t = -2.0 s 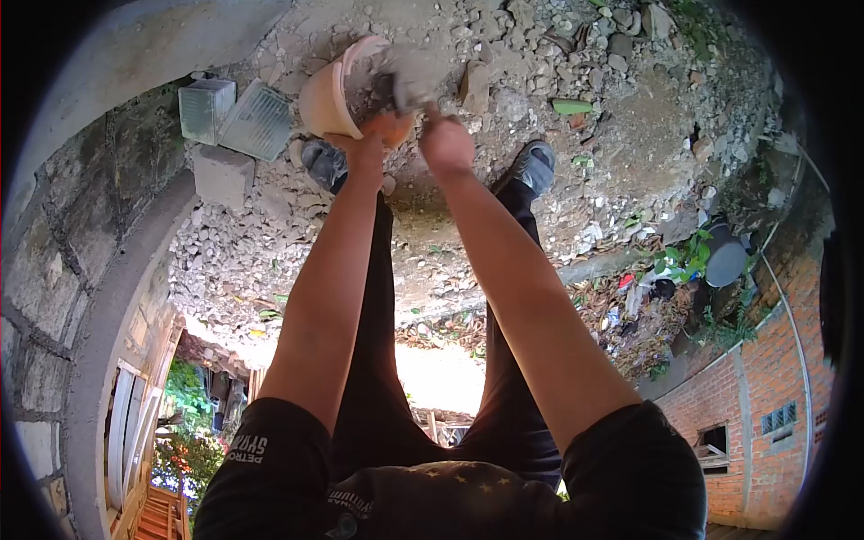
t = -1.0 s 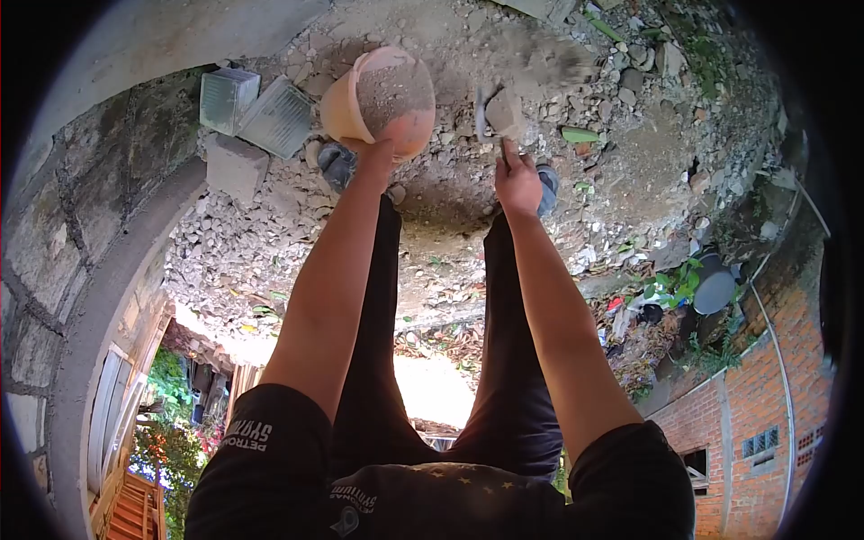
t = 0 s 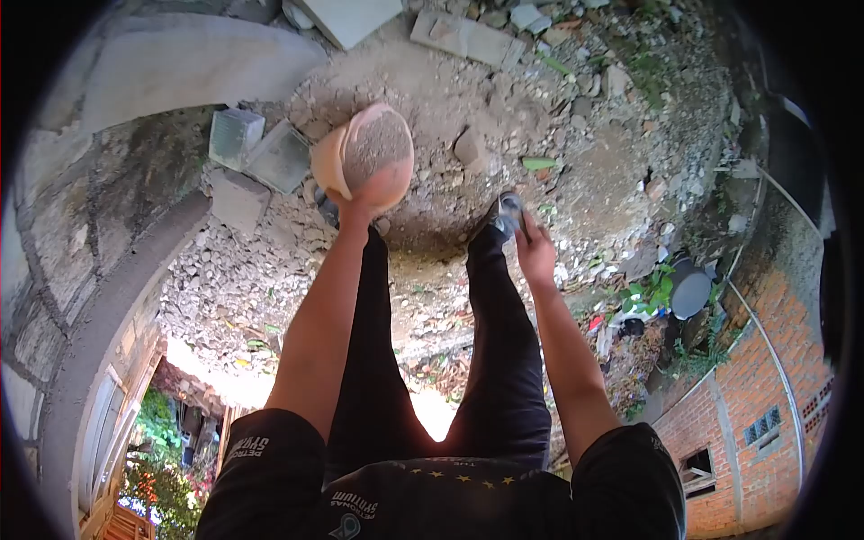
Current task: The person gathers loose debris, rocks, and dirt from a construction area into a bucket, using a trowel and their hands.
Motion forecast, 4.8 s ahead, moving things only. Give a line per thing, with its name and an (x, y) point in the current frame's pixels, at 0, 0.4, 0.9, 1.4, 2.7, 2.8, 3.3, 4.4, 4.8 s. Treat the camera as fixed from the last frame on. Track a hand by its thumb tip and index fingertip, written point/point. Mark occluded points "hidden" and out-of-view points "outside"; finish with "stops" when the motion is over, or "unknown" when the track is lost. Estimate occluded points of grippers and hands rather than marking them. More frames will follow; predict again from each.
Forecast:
pale orange plastic bucket: (365, 159) (339, 194) (90, 511) hidden hidden hidden hidden hidden hidden
metal trowel with black and yellow handle: (510, 216) (567, 330) outside outside hidden hidden hidden hidden hidden
left hand: (368, 187)/(328, 188) (344, 265)/(291, 237) (330, 526)/(140, 451) unknown
right hand: (519, 231)/(526, 211) (561, 347)/(573, 319) (577, 516)/(625, 513) outside outside unknown

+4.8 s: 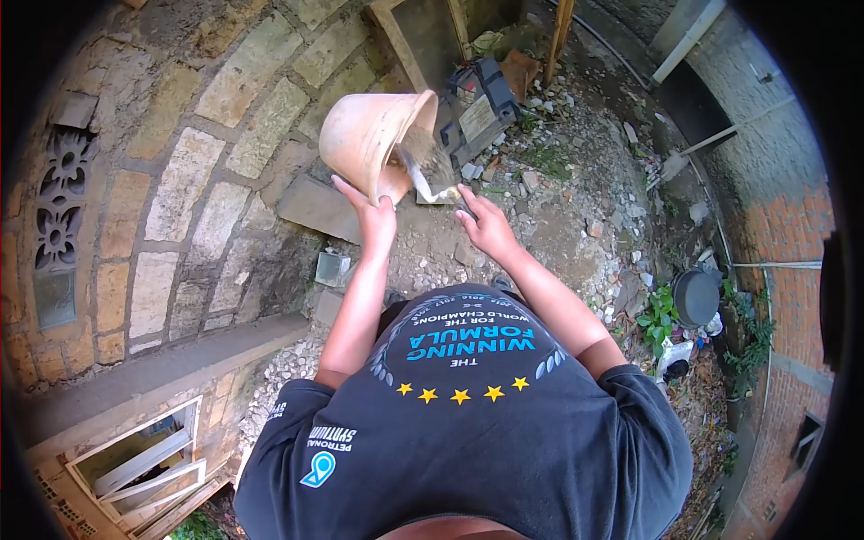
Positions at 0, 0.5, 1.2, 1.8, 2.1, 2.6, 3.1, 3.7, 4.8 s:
metal trowel with black and yellow handle: (427, 193) (444, 184) (430, 200) (430, 205) (429, 199) (431, 200) (429, 204) (424, 195) (418, 193)
right hand: (461, 216)/(463, 188) (474, 203)/(475, 177) (465, 218)/(464, 197) (467, 225)/(464, 202) (469, 220)/(467, 196) (470, 220)/(467, 200) (466, 220)/(462, 200) (460, 213)/(455, 192) (452, 209)/(450, 187)

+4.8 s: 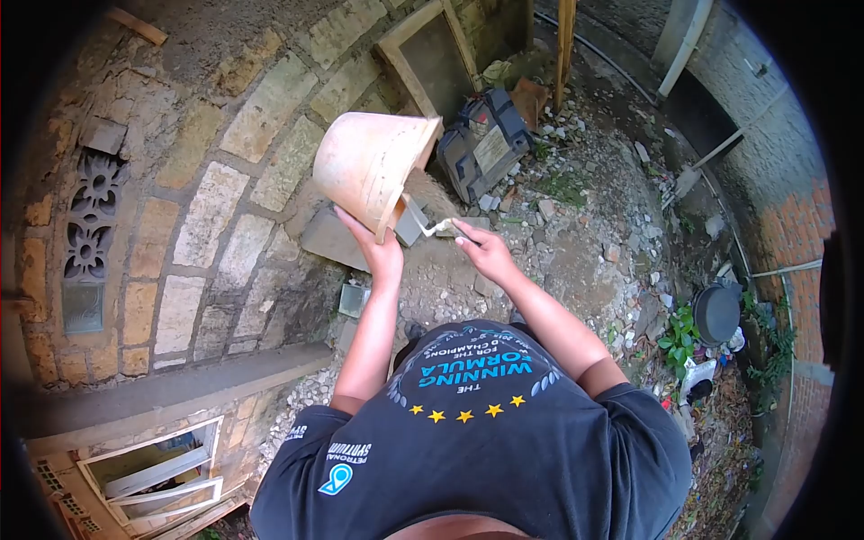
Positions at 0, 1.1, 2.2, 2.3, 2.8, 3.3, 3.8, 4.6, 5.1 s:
pale orange plastic bucket: (373, 169) (364, 164) (357, 158) (357, 158) (356, 157) (364, 157) (379, 157) (415, 222) (452, 250)
metal trowel with black and yellow handle: (427, 227) (423, 225) (422, 219) (426, 217) (422, 215) (426, 214) (438, 209) (491, 233) (469, 256)
right hand: (459, 241)/(456, 220) (458, 236)/(454, 219) (458, 236)/(455, 216) (462, 234)/(460, 211) (458, 229)/(455, 208) (455, 232)/(451, 208) (457, 230)/(456, 204) (515, 257)/(520, 236) (523, 270)/(531, 252)

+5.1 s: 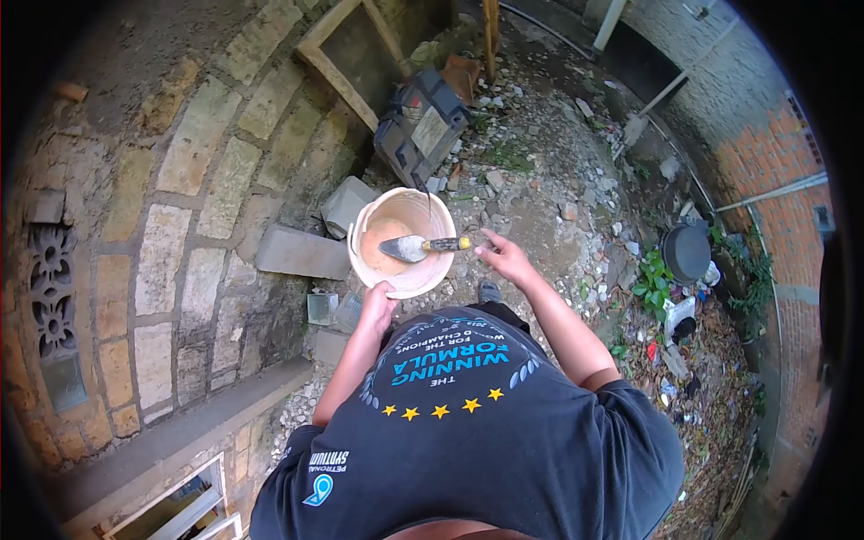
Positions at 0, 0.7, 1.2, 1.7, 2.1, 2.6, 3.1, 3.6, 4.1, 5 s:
pale orange plastic bucket: (402, 243) (485, 232) (527, 236) (519, 237) (496, 241) (532, 292) (570, 355) (581, 403) (589, 411) (582, 429)
metal trowel with black and yellow handle: (420, 247) (508, 242) (546, 250) (535, 253) (510, 265) (536, 316) (565, 376) (571, 415) (577, 427) (568, 438)
left hand: (393, 286)/(393, 274) (460, 267)/(461, 256) (495, 261)/(497, 247) (476, 253)/(483, 246) (450, 248)/(459, 244) (488, 286)/(497, 283) (537, 339)/(545, 334) (564, 382)/(571, 375) (590, 380)/(587, 380) (599, 396)/(595, 396)
right hand: (478, 250)/(483, 230) (528, 263)/(525, 265) (564, 269)/(558, 263) (551, 278)/(544, 275) (512, 290)/(520, 284) (534, 344)/(533, 338) (556, 402)/(551, 395) (554, 438)/(553, 430) (558, 439)/(555, 433) (547, 444)/(542, 441)

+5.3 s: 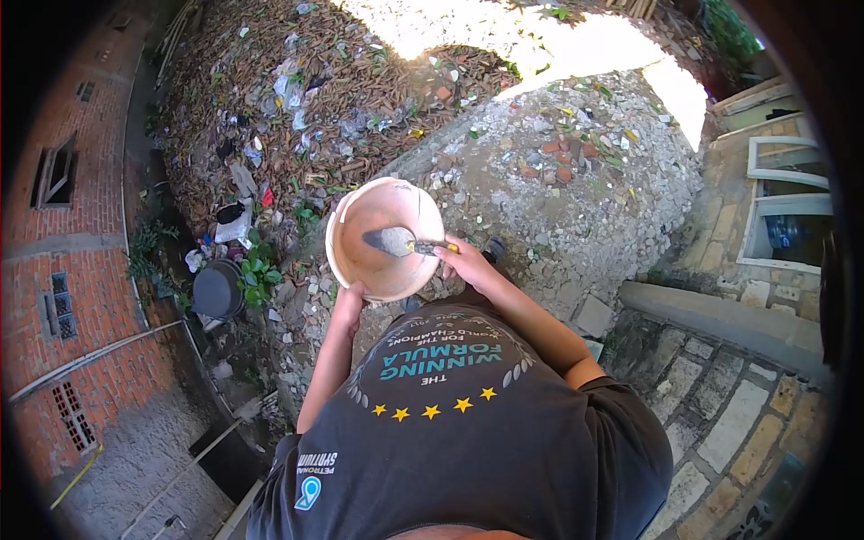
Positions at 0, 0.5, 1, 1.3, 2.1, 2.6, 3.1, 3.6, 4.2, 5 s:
pale orange plastic bucket: (385, 239) (451, 174) (448, 146) (459, 127) (449, 93) (476, 58) (473, 40) (481, 18) (542, 5) (597, 8)
metal trowel with black and yellow handle: (406, 243) (477, 176) (481, 145) (487, 128) (473, 93) (499, 58) (493, 39) (501, 11) (555, 6) (602, 13)
left hand: (366, 286)/(368, 272) (432, 215)/(431, 207) (431, 180)/(432, 179) (437, 150)/(437, 150) (427, 108)/(427, 111) (459, 69)/(457, 73) (454, 47)/(455, 51) (456, 24)/(456, 27) (523, 2)/(523, 6) (581, 0)/(582, 3)
right hand: (436, 251)/(433, 241) (507, 183)/(501, 180) (505, 154)/(500, 153) (508, 136)/(503, 138) (491, 99)/(486, 100) (517, 63)/(512, 67) (506, 42)/(503, 46) (514, 15)/(512, 21) (567, 12)/(564, 15) (612, 19)/(610, 23)

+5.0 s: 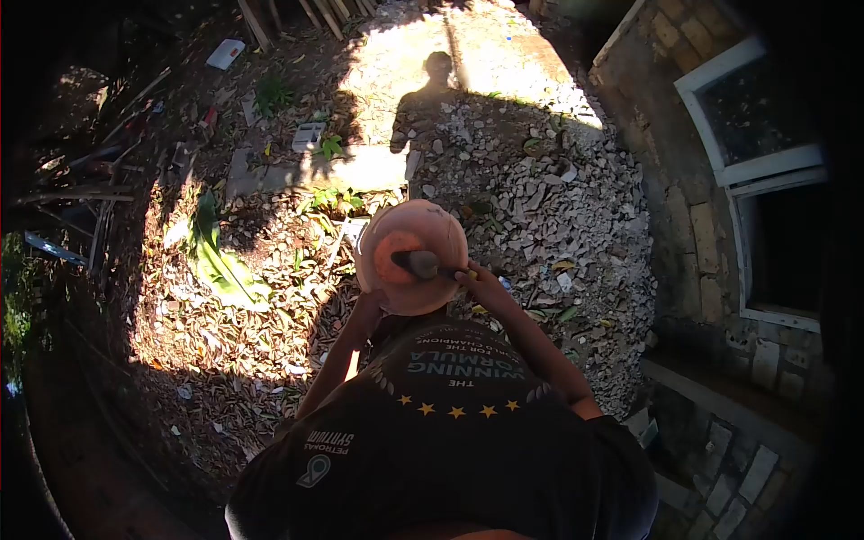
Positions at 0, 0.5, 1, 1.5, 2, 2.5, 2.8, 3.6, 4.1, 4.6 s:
pale orange plastic bucket: (412, 258) (406, 143) (420, 83) (442, 26) (454, 5) outside outside outside outside outside
metal trowel with black and yellow handle: (431, 266) (423, 147) (434, 88) (456, 20) outside outside outside outside outside outside
left hand: (386, 293)/(391, 293) (377, 171)/(381, 174) (392, 99)/(395, 103) (413, 33)/(416, 36) (428, 10)/(429, 12) outside outside outside outside outside
right hand: (459, 273)/(457, 266) (450, 153)/(453, 153) (458, 91)/(456, 95) (476, 24)/(474, 29) outside/(485, 3) outside outside outside outside outside

